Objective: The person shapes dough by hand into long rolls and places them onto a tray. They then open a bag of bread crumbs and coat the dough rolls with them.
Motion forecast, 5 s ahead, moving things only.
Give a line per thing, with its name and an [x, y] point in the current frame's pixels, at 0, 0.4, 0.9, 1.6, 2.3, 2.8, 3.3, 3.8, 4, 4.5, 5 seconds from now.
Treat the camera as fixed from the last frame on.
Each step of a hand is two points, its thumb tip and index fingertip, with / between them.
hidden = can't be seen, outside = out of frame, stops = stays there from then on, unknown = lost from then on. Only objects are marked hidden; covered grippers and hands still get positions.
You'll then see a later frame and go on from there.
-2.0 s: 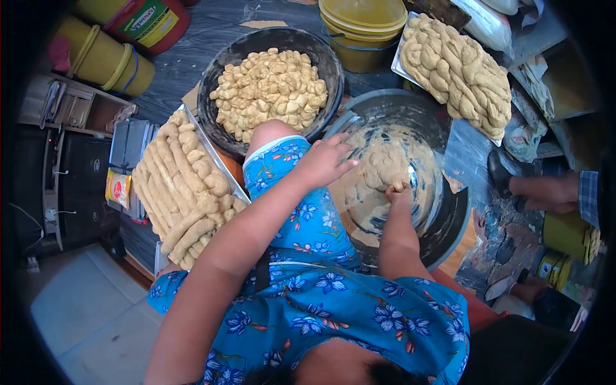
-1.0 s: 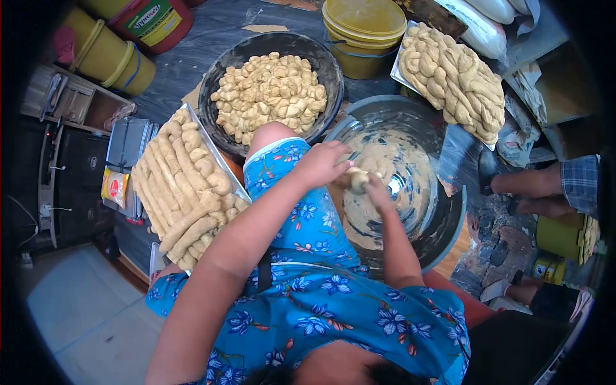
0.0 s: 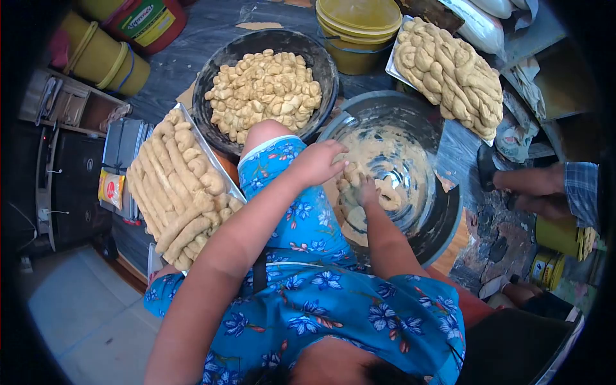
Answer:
long dough roll: [364, 188] [404, 176] [451, 136] [403, 148] [347, 183] [344, 160] [361, 174] [358, 176] [370, 162] [413, 158] [182, 158]
left hand: [346, 163]/[345, 150] [345, 163]/[344, 151] [351, 169]/[350, 134] [332, 144]/[331, 132] [345, 154]/[342, 135] [343, 149]/[342, 135] [344, 151]/[345, 138] [343, 154]/[346, 143] [348, 159]/[347, 143] [365, 208]/[365, 172] [165, 218]/[165, 205]
right hand: [355, 186]/[364, 176] [433, 161]/[430, 158] [492, 130]/[477, 111] [486, 162]/[484, 150] [335, 201]/[334, 207] [340, 154]/[335, 154] [385, 170]/[386, 168] [367, 179]/[371, 173] [378, 170]/[377, 163] [436, 181]/[426, 145] [230, 145]/[208, 132]

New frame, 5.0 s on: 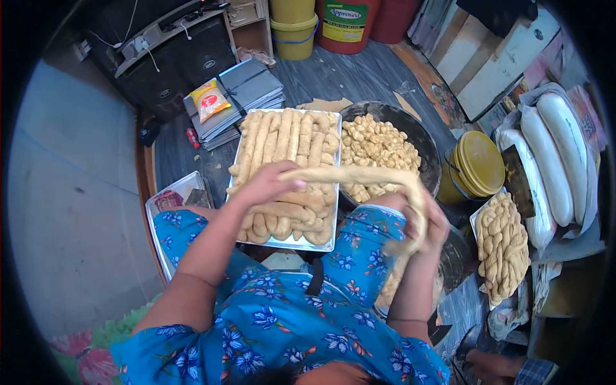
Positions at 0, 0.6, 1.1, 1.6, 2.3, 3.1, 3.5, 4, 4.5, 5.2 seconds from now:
long dough roll: [380, 176] [312, 177] [315, 181] [280, 166] [283, 172] stops
long dough roll: hidden hidden hidden hidden hidden hidden [392, 280] [392, 276] [446, 266] [464, 291]
left hand: [305, 188]/[304, 177] [323, 236]/[326, 209] [296, 216]/[300, 190] [252, 167]/[250, 156] [278, 181]/[274, 160] [375, 191]/[374, 162] [432, 257]/[441, 239] [426, 250]/[427, 237] [416, 259]/[426, 249] [417, 257]/[426, 248]
right hand: [434, 209]/[410, 182] [351, 179]/[323, 179] [339, 185]/[326, 177] [307, 173]/[316, 159] [291, 183]/[302, 160] [430, 202]/[440, 196] [402, 290]/[406, 295] [399, 279]/[399, 281] [437, 279]/[450, 271] [498, 316]/[506, 321]

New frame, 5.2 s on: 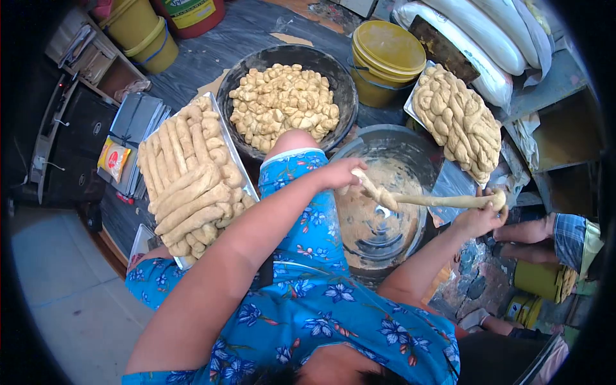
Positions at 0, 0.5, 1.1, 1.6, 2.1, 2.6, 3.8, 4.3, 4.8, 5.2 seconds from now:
long dough roll: [424, 200] [346, 195] [335, 194] [336, 187] [349, 179] [364, 178] [314, 144] [206, 157] stops
left hand: [359, 181]/[366, 166] [362, 183]/[365, 173] [362, 169]/[366, 161] [362, 150]/[362, 161] [362, 139]/[370, 163] [362, 142]/[361, 163] [248, 176]/[253, 150] [155, 195]/[151, 184] [149, 203]/[141, 193] [149, 199]/[145, 191]
right hand: [489, 203]/[503, 204] [356, 222]/[359, 222] [333, 192]/[336, 188] [342, 204]/[339, 201] [369, 164]/[366, 154] [411, 169]/[414, 163] [348, 113]/[349, 92] [243, 145]/[237, 133] [269, 112]/[266, 104] [253, 114]/[250, 104]

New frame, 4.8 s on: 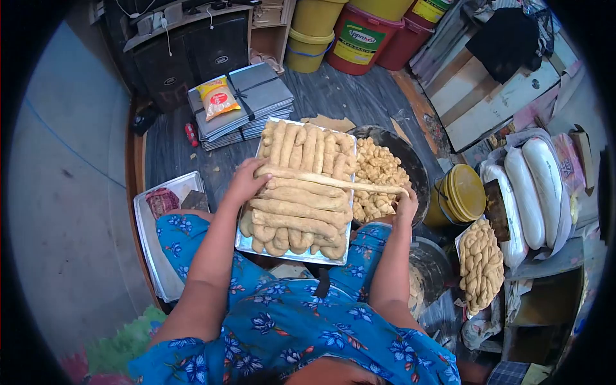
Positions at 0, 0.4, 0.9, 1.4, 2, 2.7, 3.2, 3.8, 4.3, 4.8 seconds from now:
long dough roll: [327, 180] [331, 182] [309, 175] [315, 176] [295, 170] stops
long dough roll: hidden hidden hidden hidden hidden [376, 268] [383, 281] [373, 274] [362, 282] [365, 300]
left hand: [268, 176]/[266, 160] [274, 174]/[275, 164] [274, 173]/[275, 161] [310, 169]/[306, 152] [376, 196]/[375, 176] [430, 261]/[429, 252] [431, 257]/[428, 251] [430, 259]/[427, 255] [429, 260]/[424, 256] [427, 263]/[422, 257]
right hand: [401, 193]/[401, 186] [393, 187]/[395, 178] [333, 174]/[333, 165] [331, 184]/[341, 166] [451, 269]/[449, 266] [377, 271]/[384, 271] [389, 284]/[389, 282] [368, 282]/[370, 284] [353, 284]/[354, 285] [369, 288]/[365, 286]

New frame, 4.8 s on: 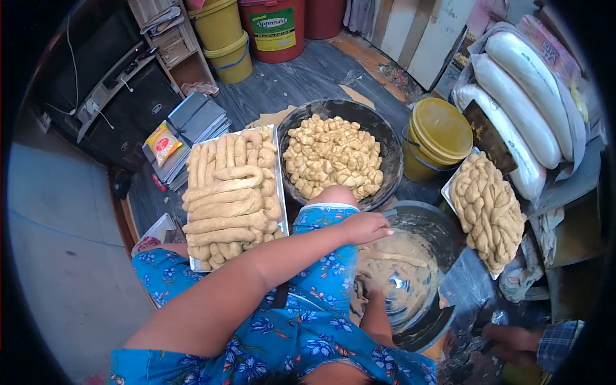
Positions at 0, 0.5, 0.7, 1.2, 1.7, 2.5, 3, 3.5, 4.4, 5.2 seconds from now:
long dough roll: [362, 287] [425, 261] [437, 259] [199, 179] [198, 168] [216, 170] [214, 176] stops
long dough roll: [397, 258] [397, 258] [397, 258] [397, 258] [397, 258] [397, 258] [397, 258] [400, 257] [406, 262] [346, 186]
left hand: [390, 237]/[385, 230] [399, 284]/[408, 265] [373, 278]/[385, 260] [145, 193]/[146, 178] [175, 166]/[176, 151] [203, 184]/[201, 167] [332, 212]/[339, 184] [380, 262]/[390, 241] [391, 268]/[381, 267] [291, 131]/[279, 99]
right hand: [358, 274]/[355, 272] [442, 273]/[454, 245] [482, 274]/[494, 243] [236, 172]/[239, 158] [215, 179]/[215, 173] [221, 177]/[223, 159] [406, 220]/[413, 217] [376, 259]/[382, 251] [417, 259]/[415, 254] [411, 238]/[419, 225]

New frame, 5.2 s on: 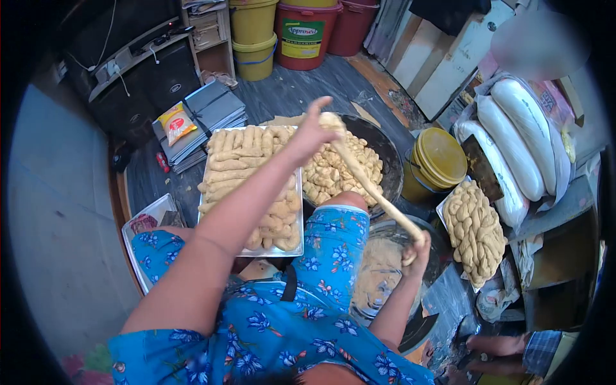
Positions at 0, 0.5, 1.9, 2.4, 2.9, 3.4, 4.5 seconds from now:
long dough roll: [371, 188] [291, 125] [249, 147] stops
left hand: [339, 133]/[331, 104] [268, 142]/[269, 139] [233, 168]/[223, 150] [239, 202]/[227, 181] [236, 205]/[226, 186] unknown
right hand: [415, 241]/[420, 231] [283, 125]/[293, 116] [251, 165]/[259, 146] [254, 186]/[263, 166] [257, 187]/[264, 168] stops

